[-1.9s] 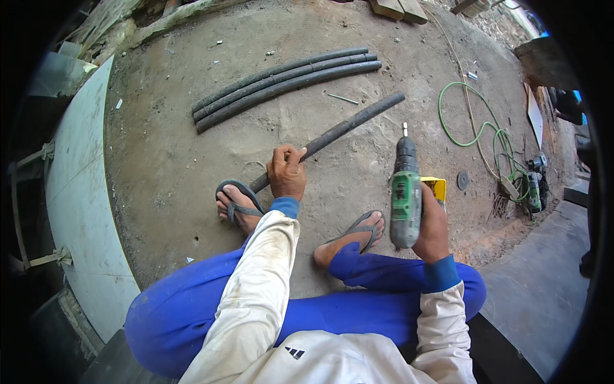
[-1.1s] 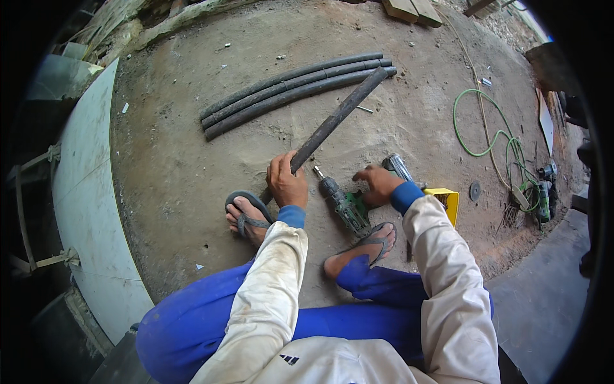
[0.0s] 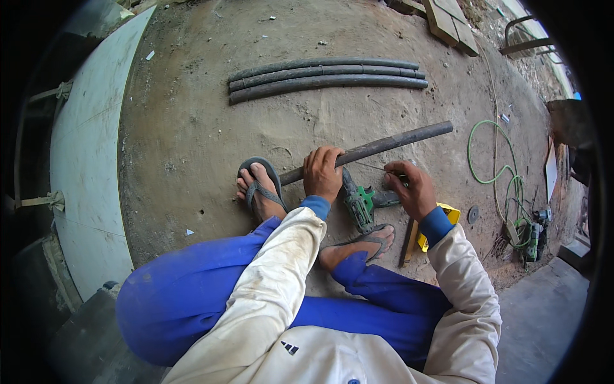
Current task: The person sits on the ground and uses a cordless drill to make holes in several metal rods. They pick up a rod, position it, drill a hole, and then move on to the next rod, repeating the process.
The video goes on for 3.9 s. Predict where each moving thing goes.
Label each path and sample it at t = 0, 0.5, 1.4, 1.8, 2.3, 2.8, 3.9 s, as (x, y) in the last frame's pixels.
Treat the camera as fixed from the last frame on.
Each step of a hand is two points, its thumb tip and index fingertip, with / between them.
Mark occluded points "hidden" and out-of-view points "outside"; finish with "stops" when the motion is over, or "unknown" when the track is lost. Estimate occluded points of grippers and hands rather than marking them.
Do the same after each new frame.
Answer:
green cordless drill: (359, 204) (359, 204) (363, 223) (394, 245) (384, 241) (385, 238) (372, 233)
dark metal rod: (363, 152) (359, 152) (339, 144) (348, 176) (345, 176) (347, 178) (335, 182)
left hand: (339, 165)/(340, 151) (344, 162)/(340, 147) (328, 155)/(327, 141) (338, 179)/(342, 170) (341, 178)/(345, 172) (340, 185)/(346, 173) (332, 186)/(338, 178)
right hand: (389, 176)/(389, 169) (367, 141)/(374, 139) (382, 218)/(375, 204) (400, 259)/(402, 229) (394, 255)/(397, 224) (394, 255)/(397, 224) (392, 247)/(388, 222)

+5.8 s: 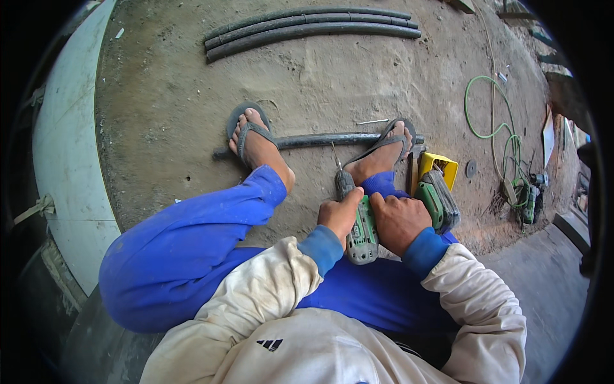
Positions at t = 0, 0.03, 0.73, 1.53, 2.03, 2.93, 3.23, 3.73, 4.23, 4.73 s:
green cordless drill: (361, 223) (361, 223) (362, 223) (362, 220) (365, 219) (363, 224) (364, 224) (361, 221) (369, 237) (382, 256)
left hand: (360, 188)/(359, 203) (360, 189)/(359, 203) (361, 190)/(361, 204) (342, 224)/(345, 212) (368, 255)/(344, 224) (357, 185)/(359, 198) (357, 184)/(360, 196) (336, 195)/(353, 197) (343, 173)/(363, 184) (371, 166)/(400, 178)
right hand: (380, 212)/(382, 207) (380, 212)/(382, 207) (381, 212)/(383, 208) (384, 211)/(384, 200) (388, 213)/(384, 197) (383, 214)/(384, 209) (382, 213)/(383, 206) (384, 212)/(382, 204) (391, 224)/(384, 206) (357, 237)/(368, 223)

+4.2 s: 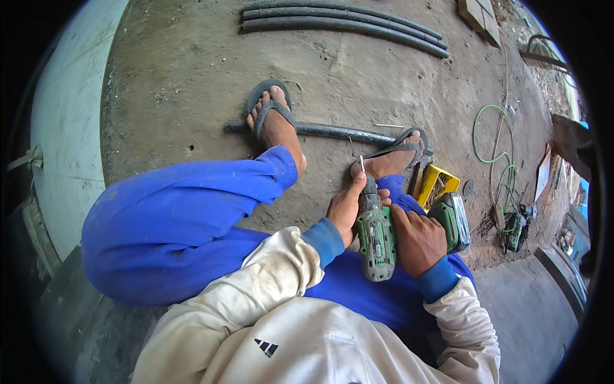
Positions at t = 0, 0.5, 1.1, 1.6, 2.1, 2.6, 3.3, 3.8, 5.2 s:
green cordless drill: (375, 234) (397, 251) (401, 253) (413, 247) (410, 236) (379, 223) (373, 213) stops
left hand: (360, 167)/(376, 183) (423, 158)/(429, 178) (419, 296)/(396, 147) (402, 308)/(411, 251) (408, 290)/(412, 260) (381, 244)/(357, 218) (385, 249)/(354, 214) (384, 259)/(356, 212) (379, 262)/(355, 213)
right hand: (398, 225)/(395, 207) (370, 232)/(383, 219) (371, 233)/(399, 207) (388, 220)/(412, 201) (396, 212)/(418, 200) (397, 222)/(401, 207) (389, 215)/(392, 202) (392, 215)/(393, 201) (392, 215)/(395, 208)

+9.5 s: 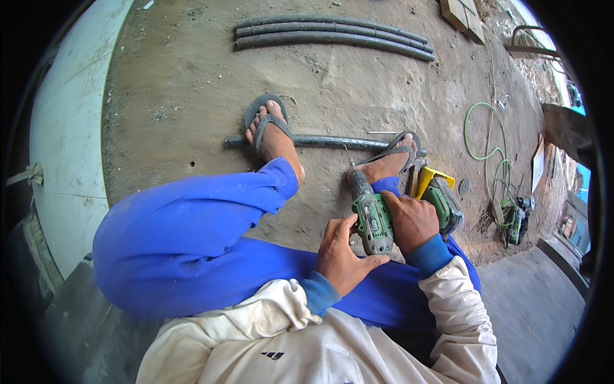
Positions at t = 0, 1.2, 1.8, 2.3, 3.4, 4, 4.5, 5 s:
green cordless drill: (372, 217) (381, 283) (377, 283) (376, 263) (400, 246) (392, 235) (376, 268) (365, 272)
left hand: (381, 257)/(355, 215) (412, 214)/(411, 229) (400, 207)/(402, 220) (382, 169)/(386, 177) (398, 308)/(397, 259) (394, 288)/(395, 250) (386, 213)/(383, 183) (346, 168)/(342, 187)
right hand: (392, 214)/(391, 202) (377, 247)/(387, 235) (374, 246)/(383, 235) (359, 244)/(371, 223) (377, 229)/(404, 208) (377, 221)/(400, 208) (366, 242)/(379, 222) (358, 251)/(378, 223)

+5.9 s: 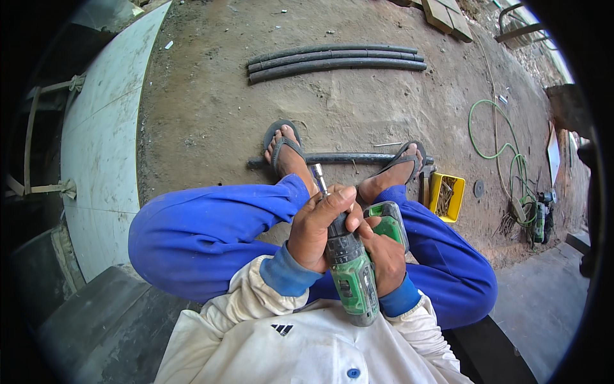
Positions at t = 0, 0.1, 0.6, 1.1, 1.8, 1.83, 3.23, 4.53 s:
green cordless drill: (352, 276) (352, 276) (352, 270) (340, 271) (345, 279) (344, 279) (345, 281) (350, 294)
left hand: (345, 186)/(347, 208) (344, 186)/(346, 208) (333, 178)/(338, 194) (309, 181)/(320, 193) (311, 200)/(315, 216) (313, 200)/(317, 216) (309, 199)/(313, 216) (366, 301)/(358, 296)
right hand: (352, 255)/(355, 238) (350, 255)/(353, 240) (344, 254)/(349, 235) (347, 250)/(348, 232) (346, 256)/(349, 243) (346, 256)/(349, 243) (347, 257)/(348, 232) (347, 278)/(349, 259)

